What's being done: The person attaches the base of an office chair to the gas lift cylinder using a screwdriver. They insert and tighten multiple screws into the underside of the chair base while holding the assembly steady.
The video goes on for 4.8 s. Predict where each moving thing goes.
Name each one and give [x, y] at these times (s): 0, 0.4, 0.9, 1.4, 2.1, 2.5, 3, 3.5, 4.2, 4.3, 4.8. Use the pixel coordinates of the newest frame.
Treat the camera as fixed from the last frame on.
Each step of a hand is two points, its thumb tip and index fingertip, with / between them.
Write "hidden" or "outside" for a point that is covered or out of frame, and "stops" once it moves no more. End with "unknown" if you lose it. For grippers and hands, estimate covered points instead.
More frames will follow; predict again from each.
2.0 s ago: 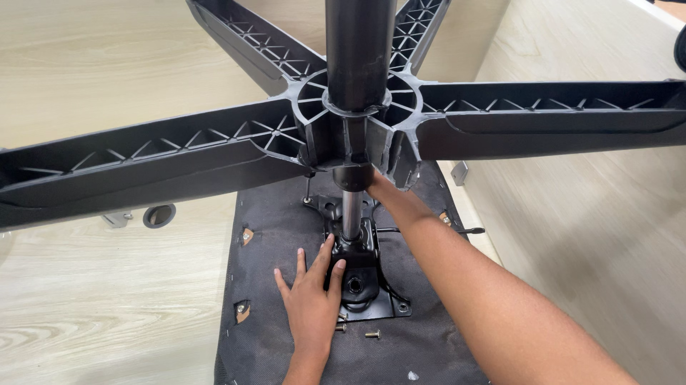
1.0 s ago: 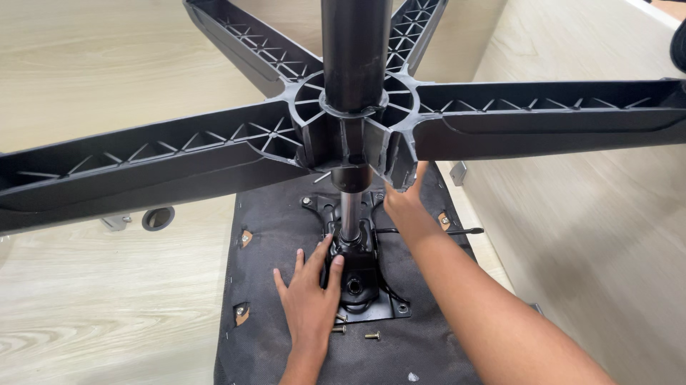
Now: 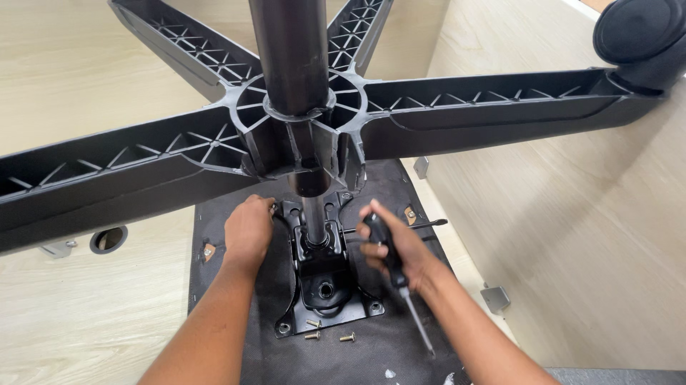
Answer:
black-handled screwdriver: [401, 286] [393, 309] [395, 305] [393, 305] [396, 302] [395, 302] [396, 300] [396, 299] [395, 297] [394, 297] [389, 306]
left hand: [269, 209]/[272, 202] [271, 205]/[267, 204] [272, 204]/[265, 203] [271, 205]/[262, 211] [275, 205]/[266, 203] [273, 203]/[262, 205] [272, 196]/[261, 204] [272, 197]/[258, 205] [274, 203]/[264, 213] [282, 229]/[269, 237] [287, 323]/[280, 318]
right hand: [375, 203]/[365, 219] [359, 232]/[350, 251] [361, 231]/[346, 247] [360, 231]/[346, 246] [361, 230]/[346, 240] [361, 229]/[346, 240] [362, 228]/[346, 238] [363, 226]/[347, 237] [366, 222]/[349, 240] [360, 226]/[350, 243] [356, 242]/[357, 248]

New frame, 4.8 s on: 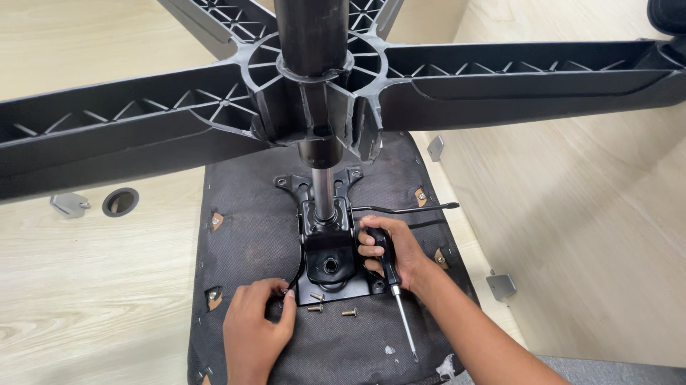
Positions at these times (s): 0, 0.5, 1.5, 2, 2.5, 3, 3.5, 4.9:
black-handled screwdriver: [393, 286] [391, 291] [247, 237] [234, 205] [228, 204] [222, 199] [197, 193] [199, 199]
silver mounting screw: hidden [300, 304] [282, 303] stops
left hand: [289, 294]/[283, 289] [307, 309]/[302, 301] [230, 258]/[232, 248] [232, 245]/[208, 227] [231, 244]/[210, 225] [232, 245]/[209, 225] [230, 245]/[210, 226] [232, 245]/[214, 227]
right hand: [365, 220]/[365, 226] [370, 227]/[368, 227] [247, 228]/[257, 193] [232, 199]/[246, 182] [226, 196]/[238, 181] [216, 191]/[231, 178] [188, 183]/[202, 186] [194, 179]/[209, 171]

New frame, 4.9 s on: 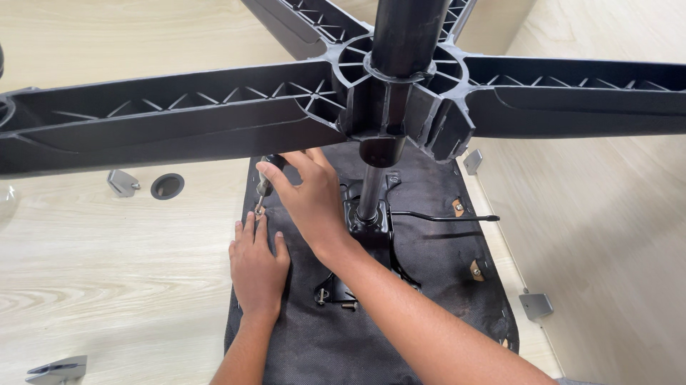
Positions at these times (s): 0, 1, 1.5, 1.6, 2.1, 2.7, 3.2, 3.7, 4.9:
right hand: [264, 166]/[273, 160] [256, 169]/[264, 165] [265, 159]/[270, 176] [261, 163]/[272, 179] [260, 162]/[269, 173] [263, 154]/[267, 162] [243, 165]/[255, 176] [239, 162]/[255, 169] [237, 156]/[248, 153]

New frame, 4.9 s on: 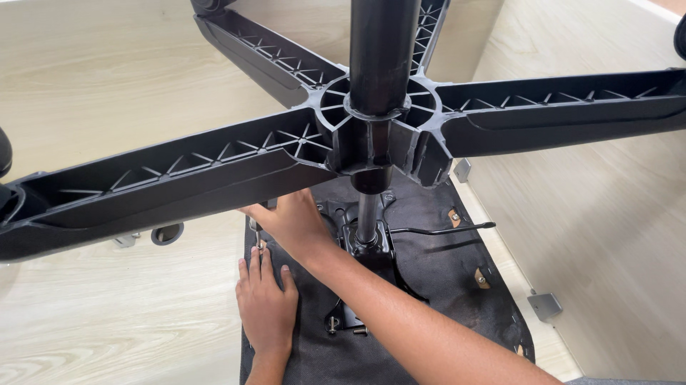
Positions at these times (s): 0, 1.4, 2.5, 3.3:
black-handled screwdriver: [256, 224] [251, 222] [244, 214] [255, 218]
right hand: [237, 202]/[246, 197] [244, 199]/[254, 208] [255, 193]/[260, 202] [251, 193]/[256, 196]

